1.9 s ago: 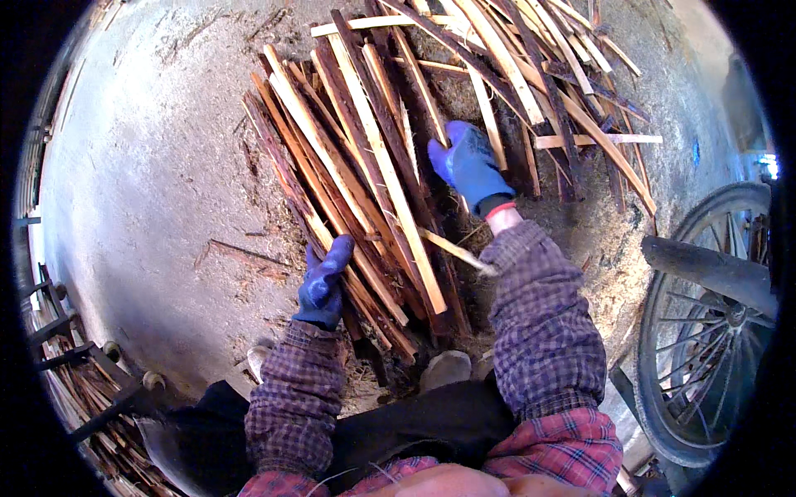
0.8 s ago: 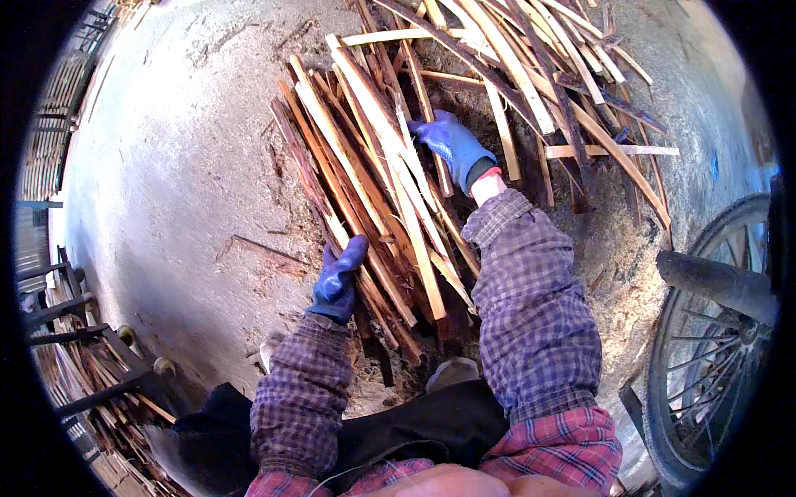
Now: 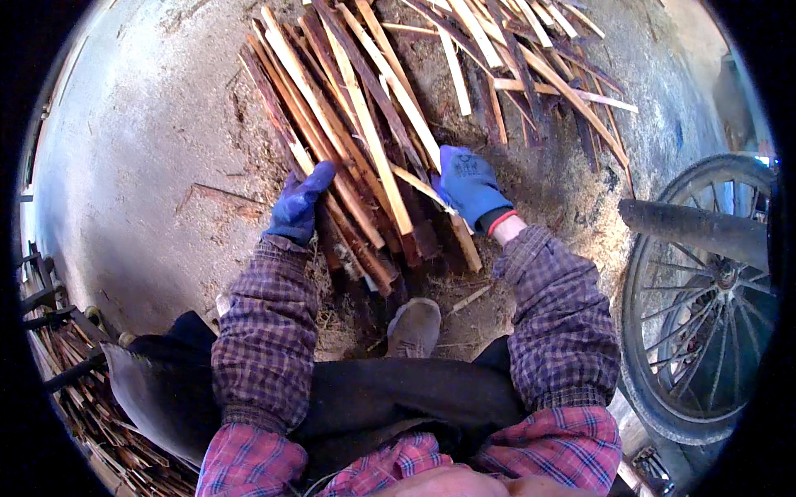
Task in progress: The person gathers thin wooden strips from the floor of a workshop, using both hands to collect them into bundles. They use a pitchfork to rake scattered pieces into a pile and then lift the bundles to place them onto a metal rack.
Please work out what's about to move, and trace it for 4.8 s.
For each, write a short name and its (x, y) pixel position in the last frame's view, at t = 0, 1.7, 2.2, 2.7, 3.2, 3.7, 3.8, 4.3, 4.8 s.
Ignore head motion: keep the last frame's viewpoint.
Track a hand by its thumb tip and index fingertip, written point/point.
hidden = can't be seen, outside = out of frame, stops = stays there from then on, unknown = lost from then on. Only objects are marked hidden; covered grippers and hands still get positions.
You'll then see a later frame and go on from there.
bundle of wooden strips: (342, 149) (299, 154) (331, 167) (318, 189) (301, 174) (313, 186) (313, 199) (262, 260) hidden
left hand: (330, 172)/(327, 160) (268, 199)/(297, 196) (302, 205)/(312, 202) (264, 211)/(299, 192) (285, 232)/(303, 226) (291, 255)/(302, 245) (289, 251)/(301, 243) (271, 360)/(270, 338) unknown
right hand: (444, 170)/(451, 161) (338, 204)/(328, 187) (371, 182)/(358, 183) (336, 199)/(333, 197) (344, 209)/(338, 205) (380, 204)/(378, 194) (367, 202)/(366, 187) (337, 330)/(333, 303) outside/(394, 435)

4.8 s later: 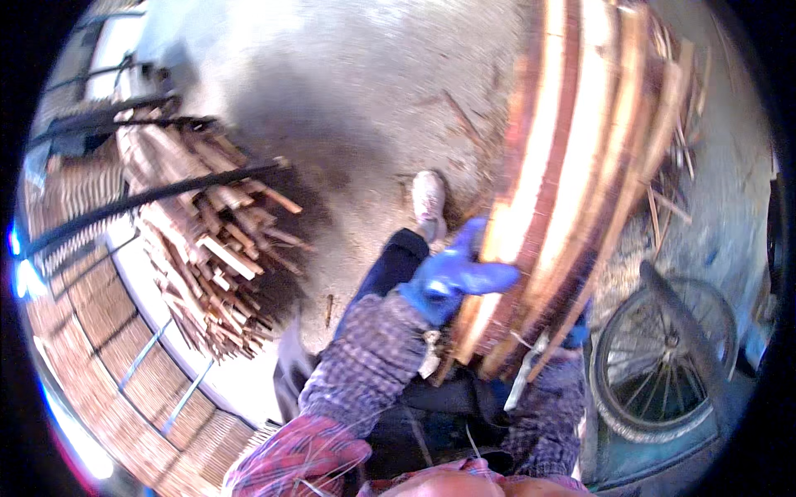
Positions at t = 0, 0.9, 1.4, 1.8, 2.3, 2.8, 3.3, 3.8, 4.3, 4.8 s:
bundle of wooden strips: (572, 193) (276, 245) (142, 299) (140, 271) (159, 223) (155, 221) hidden hidden hidden hidden
left hand: (516, 282)/(512, 222) (308, 493)/(280, 423) (165, 371)/(172, 341) (152, 307)/(162, 290) (175, 238)/(182, 230) (186, 270)/(189, 272) (302, 236)/(293, 223) (492, 138)/(480, 125) (630, 66)/(612, 49) (641, 56)/(639, 50)
right hand: (554, 289)/(565, 264) (470, 361)/(474, 323) (164, 331)/(167, 308) (152, 277)/(152, 258) (161, 225)/(172, 203) (203, 273)/(208, 250) (599, 302)/(596, 308) (578, 266)/(575, 274) (700, 148)/(706, 172) (687, 144)/(700, 131)

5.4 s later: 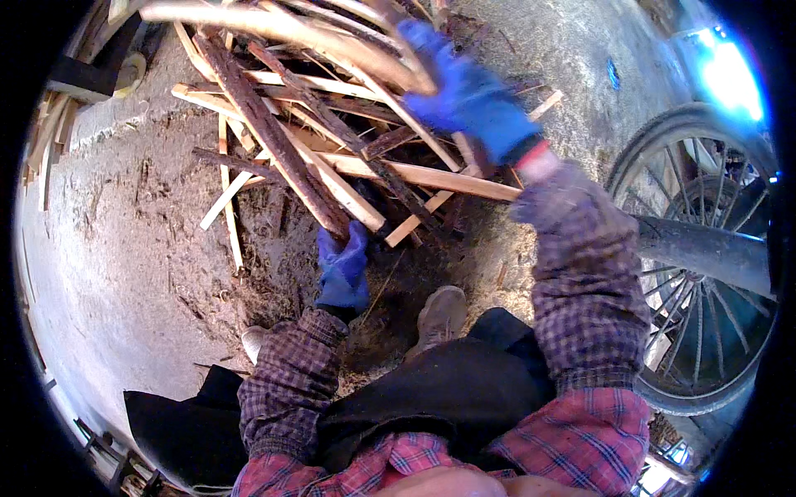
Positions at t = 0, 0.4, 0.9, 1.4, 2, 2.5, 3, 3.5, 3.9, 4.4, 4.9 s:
bark-covered wooden strips: (267, 130) (294, 145) (266, 133) (274, 140) (285, 143) (291, 148) (282, 146) (279, 158) (287, 162) (294, 155) (304, 171)
thin pale wooden strip: (298, 31) (307, 72) (381, 113) (275, 152) (302, 206) (302, 208) (309, 198) (308, 205) (309, 199) (315, 192) (295, 192)
dark bark strip: hidden hidden (451, 118) (451, 118) (451, 118) (491, 103) (442, 123) (395, 145) (413, 123) (628, 67) (373, 128)
pale wooden strip: (454, 189) (454, 189) (454, 189) (454, 189) (454, 189) (520, 129) (697, 71) (341, 196) (384, 128) (592, 141) (361, 131)
wide pale wooden strip: (404, 174) (404, 174) (404, 174) (404, 174) (404, 174) (404, 174) (404, 174) (404, 174) (424, 177) (540, 69) (351, 131)
left hand: (354, 226)/(342, 212) (274, 215)/(282, 218) (291, 166)/(283, 154) (256, 190)/(289, 165) (291, 176)/(301, 166) (290, 179)/(300, 167) (302, 179)/(306, 161) (282, 179)/(291, 168) (276, 172)/(295, 156) (287, 165)/(299, 154) (299, 170)/(280, 147)
right hand: (405, 101)/(405, 33) (392, 116)/(385, 49) (425, 148)/(422, 82) (372, 211)/(350, 151) (528, 134)/(502, 87) (546, 102)/(542, 101) (691, 69)/(687, 50) (449, 221)/(461, 179) (524, 215)/(527, 169) (575, 136)/(582, 110) (405, 139)/(408, 110)

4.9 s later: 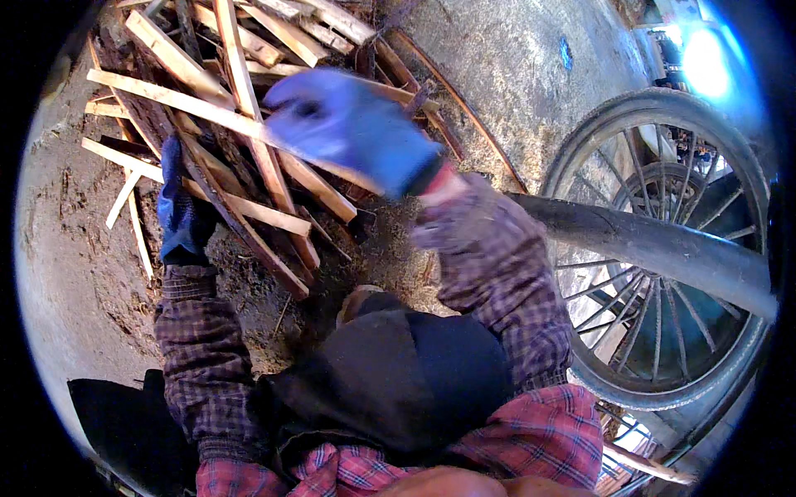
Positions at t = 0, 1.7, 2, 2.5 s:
bark-covered wooden strips: (199, 168) (182, 157) (177, 161) (176, 143)
thin pale wooden strip: (199, 189) (191, 196) (187, 206) (193, 185)
pale wooden strip: (230, 121) (247, 124) stops
bunch of thin brown strips: (417, 81) (409, 60) (431, 54) (399, 21)
left hand: (192, 167)/(175, 142) (167, 154)/(169, 136) (154, 151)/(167, 147) (172, 148)/(188, 133)
right hand: (290, 124)/(305, 86) (421, 128)/(443, 81) (439, 100)/(460, 60) (446, 96)/(459, 70)

